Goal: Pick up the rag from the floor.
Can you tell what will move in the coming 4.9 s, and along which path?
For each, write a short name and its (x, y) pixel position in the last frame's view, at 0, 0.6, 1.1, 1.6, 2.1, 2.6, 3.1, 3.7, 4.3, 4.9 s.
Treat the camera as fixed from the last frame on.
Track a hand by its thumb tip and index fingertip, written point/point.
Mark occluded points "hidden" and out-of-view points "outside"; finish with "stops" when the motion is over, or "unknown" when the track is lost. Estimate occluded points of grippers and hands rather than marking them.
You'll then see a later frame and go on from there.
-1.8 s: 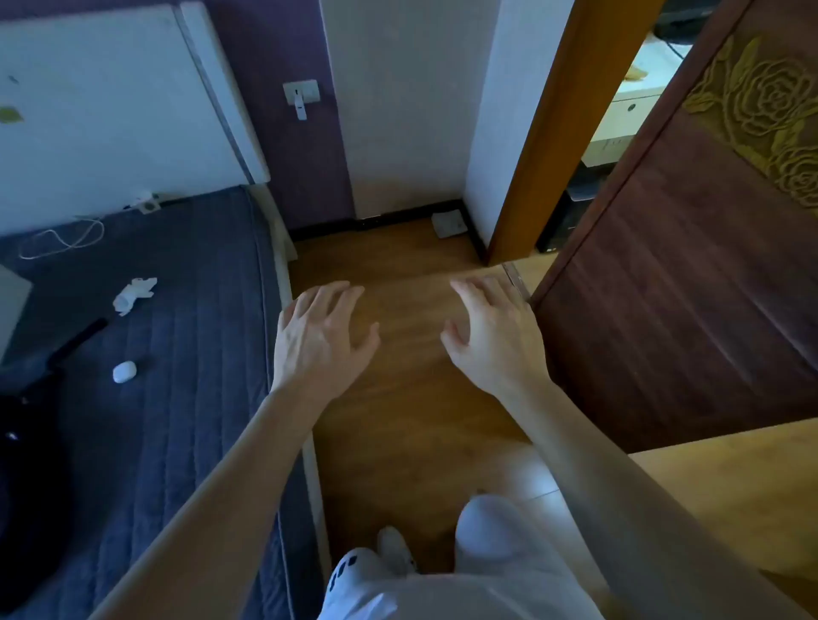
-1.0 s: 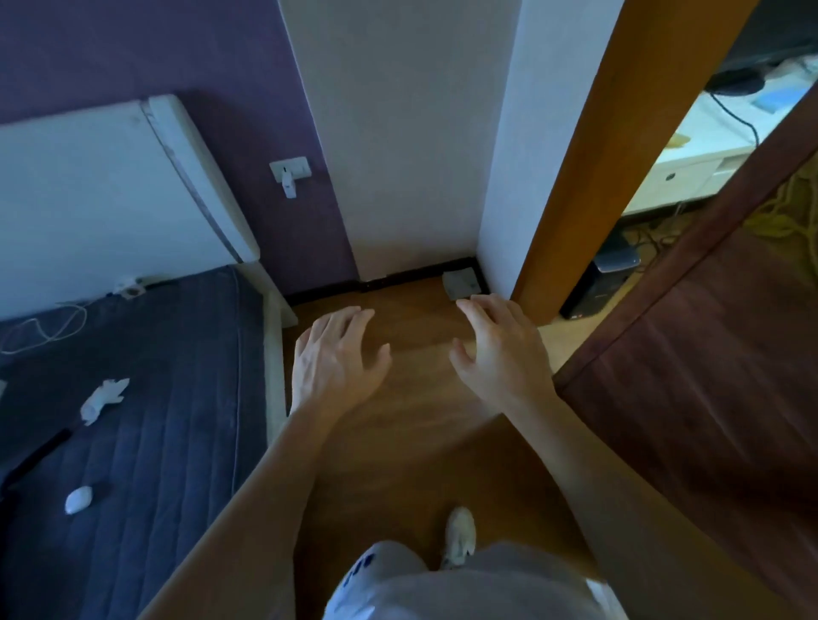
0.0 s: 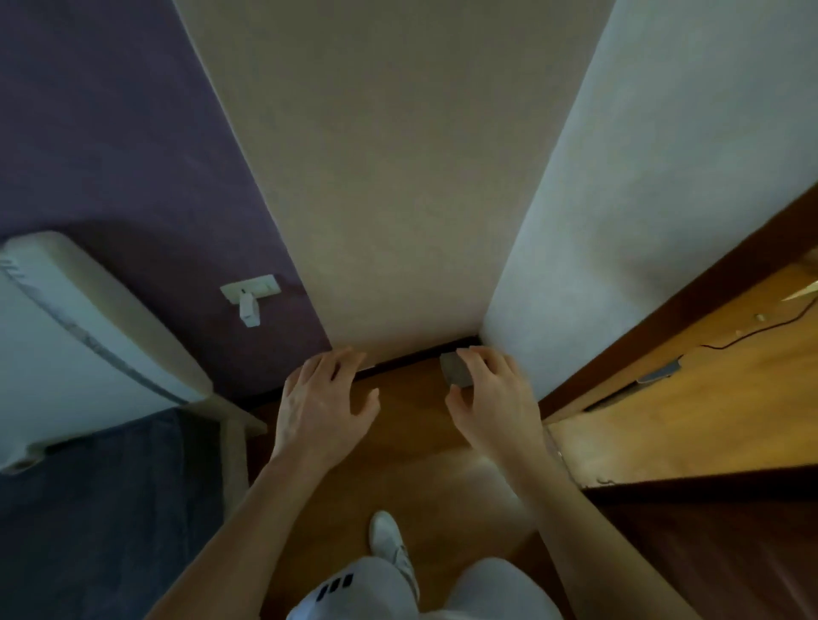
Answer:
gray cloth rag: (454, 368) (454, 368) (454, 368) (461, 372) (452, 399) (447, 407) (443, 413) stops
left hand: (372, 392)/(356, 358) (426, 361)/(419, 341) (448, 400)/(445, 389) (448, 408)/(451, 387) (433, 427)/(438, 410) (425, 425)/(436, 408) (431, 411)/(429, 413) (430, 418)/(439, 409) (434, 433)/(442, 415) (441, 419)/(441, 414)
right hand: (454, 387)/(463, 353) (472, 361)/(477, 342) (466, 403)/(470, 389) (459, 401)/(465, 382) (449, 434)/(448, 417) (452, 432)/(450, 412) (455, 418)/(455, 411) (454, 400)/(455, 402) (453, 432)/(451, 416) (446, 421)/(446, 416)

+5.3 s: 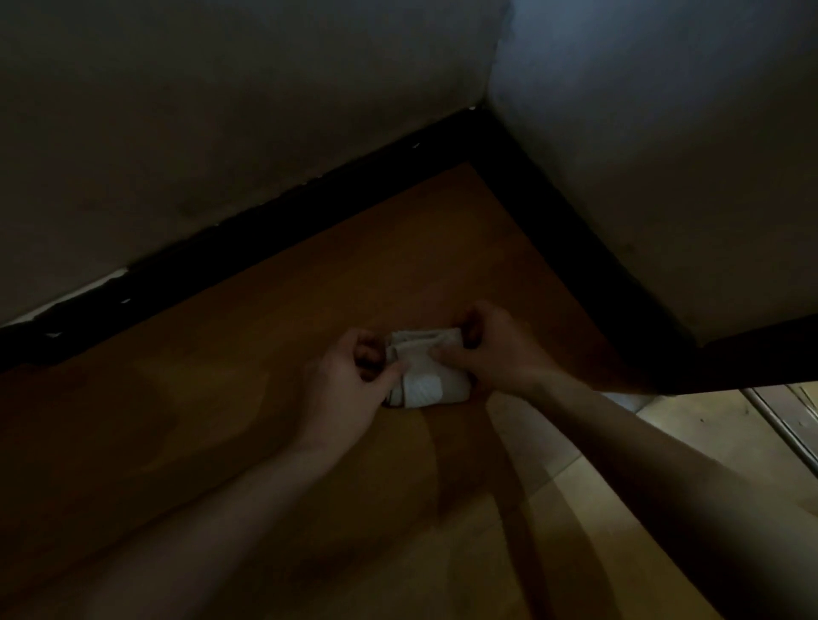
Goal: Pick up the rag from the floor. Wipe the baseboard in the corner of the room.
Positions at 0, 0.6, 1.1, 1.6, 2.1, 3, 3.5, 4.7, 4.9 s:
gray cloth rag: (427, 368) (417, 386) (293, 343) (219, 325) (61, 354) (108, 335) (166, 307) (156, 308) (195, 292)
left hand: (404, 362)/(384, 341) (383, 381)/(369, 332) (224, 468)/(235, 382) (189, 473)/(193, 390) (131, 523)/(100, 445) (140, 501)/(108, 431) (174, 484)/(137, 412) (182, 467)/(149, 404) (214, 447)/(183, 382)
right hand: (431, 348)/(453, 325) (414, 395)/(411, 374) (280, 362)/(288, 336) (217, 336)/(221, 319) (51, 362)/(78, 343) (100, 333)/(139, 328) (162, 306)/(194, 300) (158, 305)/(190, 307) (201, 292)/(226, 292)

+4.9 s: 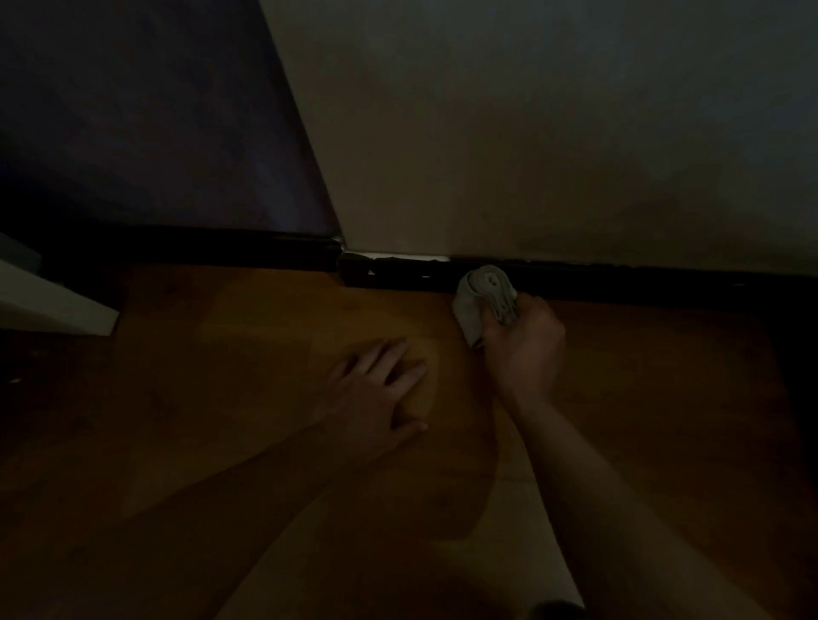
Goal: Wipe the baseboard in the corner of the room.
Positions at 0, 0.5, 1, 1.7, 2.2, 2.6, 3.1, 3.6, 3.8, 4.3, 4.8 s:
gray cloth rag: (482, 302) (484, 301) (519, 303) (507, 302) (539, 303) (569, 307) (532, 303) (562, 306) (609, 309) stops
left hand: (426, 424)/(427, 358) (433, 421)/(435, 358) (430, 423)/(436, 358) (445, 420)/(449, 360) (459, 420)/(461, 361) (455, 421)/(464, 361) (458, 422)/(462, 365) (466, 423)/(478, 364) (471, 420)/(480, 360) stops
right hand: (490, 305)/(502, 314) (495, 305)/(504, 313) (528, 305)/(536, 320) (517, 301)/(528, 314) (546, 303)/(559, 312) (577, 306)/(586, 313) (544, 308)/(547, 315) (571, 306)/(579, 314) (621, 308)/(627, 318) stops

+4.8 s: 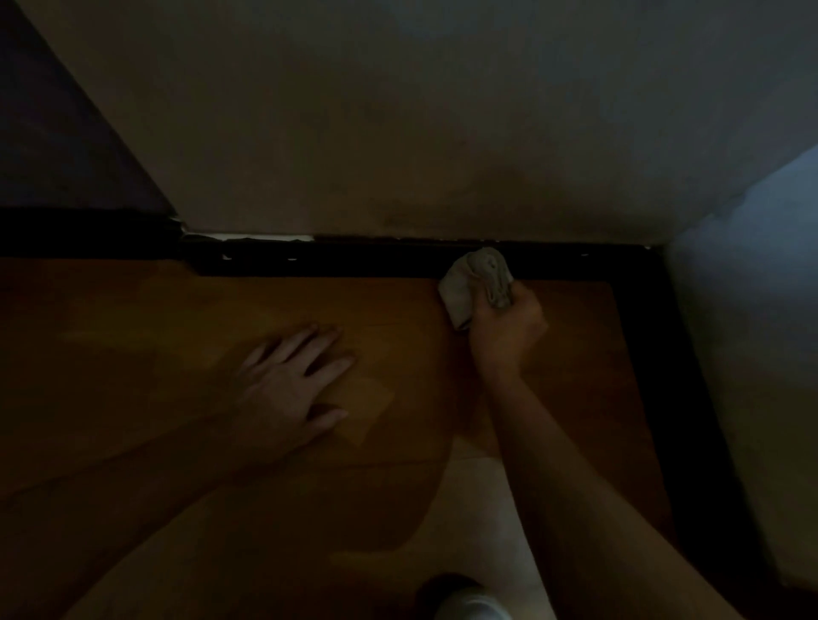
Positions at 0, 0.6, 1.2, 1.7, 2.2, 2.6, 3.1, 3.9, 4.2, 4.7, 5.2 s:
gray cloth rag: (474, 285) (426, 282) (507, 283) (476, 282) (551, 284) (559, 283) (462, 280) (581, 284) (601, 283) (536, 286) (603, 288)
left hand: (348, 407)/(356, 348) (369, 401)/(378, 342) (390, 404)/(398, 347) (399, 400)/(404, 344) (410, 394)/(414, 337) (415, 391)/(420, 334) (416, 390)/(423, 333) (438, 377)/(446, 325) (451, 377)/(451, 324) (442, 383)/(451, 329) (458, 366)/(466, 321)
right hand: (482, 282)/(488, 290) (435, 284)/(441, 284) (517, 289)/(521, 295) (480, 284)/(489, 284) (562, 288)/(573, 291) (568, 289)/(578, 293) (470, 283)/(477, 282) (591, 290)/(596, 296) (611, 288)/(608, 302) (546, 291)/(550, 294) (620, 285)/(609, 301)

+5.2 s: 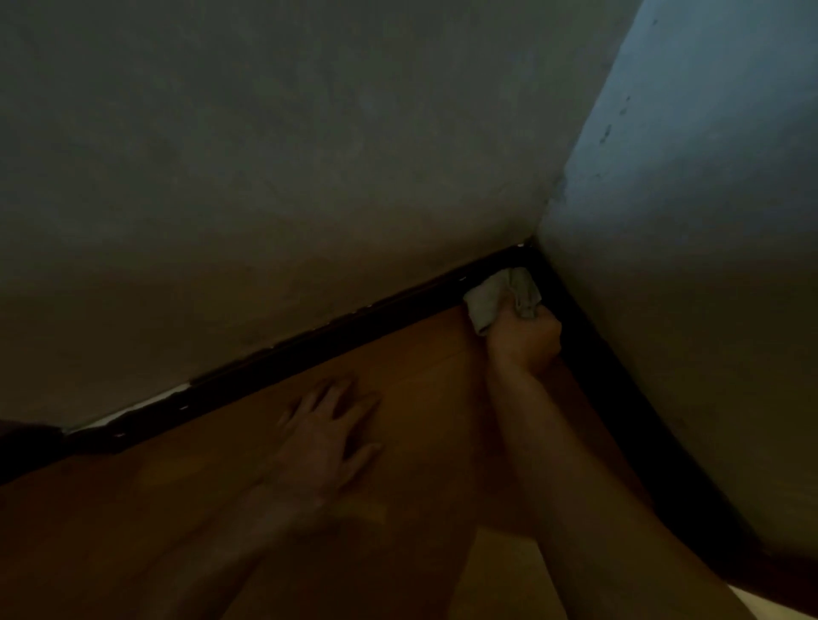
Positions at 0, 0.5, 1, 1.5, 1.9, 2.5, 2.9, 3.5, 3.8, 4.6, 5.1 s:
gray cloth rag: (500, 298) (471, 309) (586, 354) (582, 389) (529, 311) (569, 374) (569, 371) (551, 345) (542, 329) (579, 385) (577, 387)
left hand: (381, 441)/(378, 388) (403, 437)/(425, 387) (425, 438)/(458, 400) (418, 438)/(445, 407) (417, 432)/(442, 397) stops
right hand: (511, 291)/(513, 306) (473, 308)/(479, 323) (588, 344)/(597, 345) (583, 384)/(592, 396) (537, 316)/(538, 337) (581, 382)/(576, 404) (580, 377)/(578, 400) (558, 351)/(561, 373) (549, 333)/(549, 358) (588, 389)/(592, 413) (588, 390)/(587, 415)

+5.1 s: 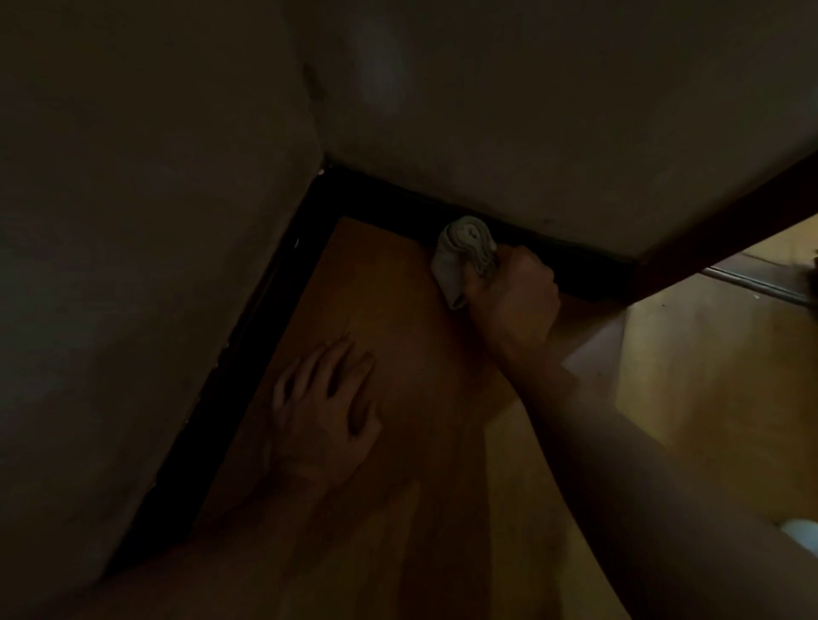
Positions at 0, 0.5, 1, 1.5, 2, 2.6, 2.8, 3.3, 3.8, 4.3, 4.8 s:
gray cloth rag: (461, 258) (491, 268) (530, 283) (551, 290) (491, 268) (461, 257) (440, 250) (527, 281) (488, 267) (559, 293) (579, 301)
left hand: (370, 412)/(367, 363) (375, 411)/(367, 365) (414, 417)/(399, 370) (438, 424)/(420, 374) (433, 422)/(418, 376) (428, 425)/(417, 376) (430, 425)/(418, 377) (428, 423)/(418, 378) (429, 424)/(418, 379) (434, 418)/(417, 382) (453, 415)/(429, 374)
right hand: (471, 254)/(483, 274) (503, 259)/(511, 276) (541, 276)/(548, 308) (565, 281)/(567, 302) (503, 263)/(507, 285) (473, 253)/(481, 270) (450, 246)/(459, 264) (537, 272)/(548, 300) (495, 262)/(508, 284) (568, 286)/(582, 310) (592, 289)/(597, 314)

